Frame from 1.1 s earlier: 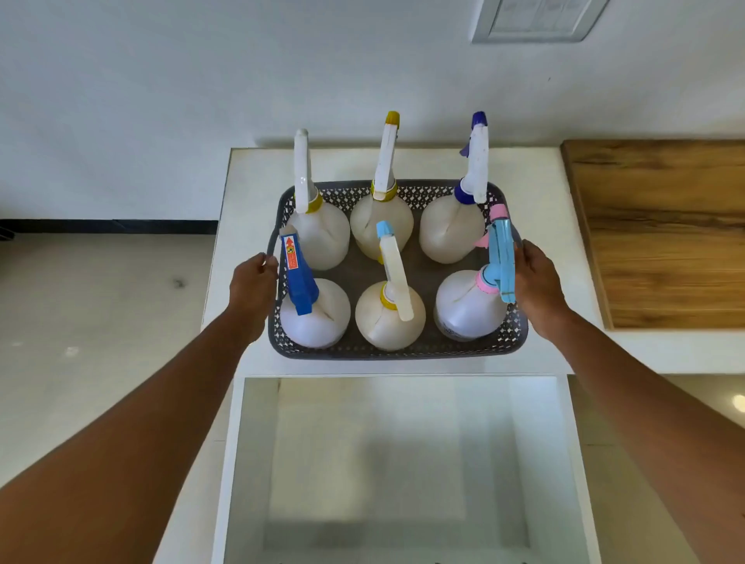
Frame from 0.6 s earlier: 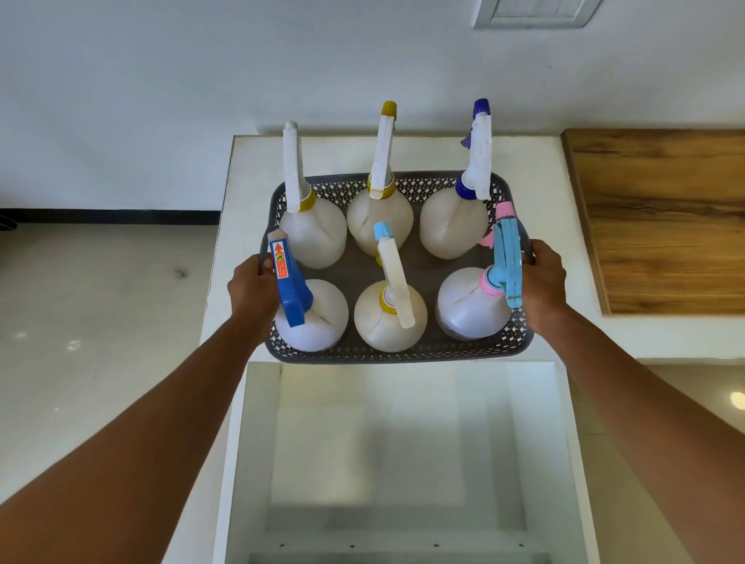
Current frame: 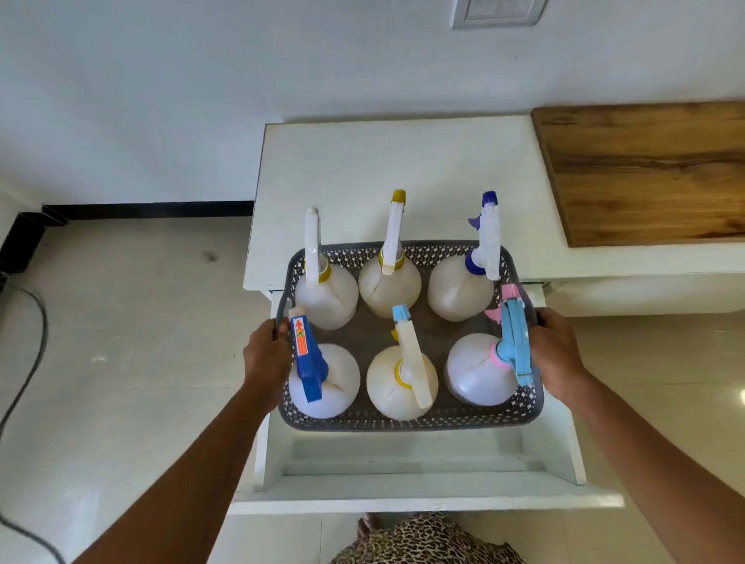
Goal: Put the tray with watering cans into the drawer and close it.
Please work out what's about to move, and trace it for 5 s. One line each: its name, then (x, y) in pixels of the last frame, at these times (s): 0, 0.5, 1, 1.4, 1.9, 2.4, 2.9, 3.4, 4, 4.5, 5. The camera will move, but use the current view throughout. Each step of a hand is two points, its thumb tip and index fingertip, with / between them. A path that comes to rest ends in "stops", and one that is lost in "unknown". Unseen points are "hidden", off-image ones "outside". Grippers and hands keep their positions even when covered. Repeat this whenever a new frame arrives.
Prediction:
gray tray with six spray bottles: (407, 337) (415, 388) (406, 382) (405, 380) (405, 386) (405, 386) (405, 386) (405, 386) (405, 386) hidden hidden
white drawer: (417, 407) (417, 407) (417, 407) (417, 407) (417, 407) (414, 392) (415, 376) (410, 336) (412, 309) (411, 298) (409, 297)
left hand: (282, 332)/(294, 338) (311, 379)/(316, 382) (330, 376)/(335, 378) (331, 379)/(337, 378) (335, 414)/(332, 397) (397, 534)/(366, 479) (372, 516)/(367, 462) (365, 434)/(366, 379) (367, 358)/(365, 305) (363, 323)/(356, 300) (358, 323)/(348, 288)
right hand: (518, 333)/(509, 327) (498, 383)/(503, 384) (466, 379)/(471, 382) (467, 376)/(474, 376) (486, 404)/(506, 386) (415, 541)/(439, 490) (411, 518)/(435, 466) (403, 436)/(429, 386) (407, 354)/(427, 308) (401, 305)/(421, 283) (396, 316)/(422, 281)

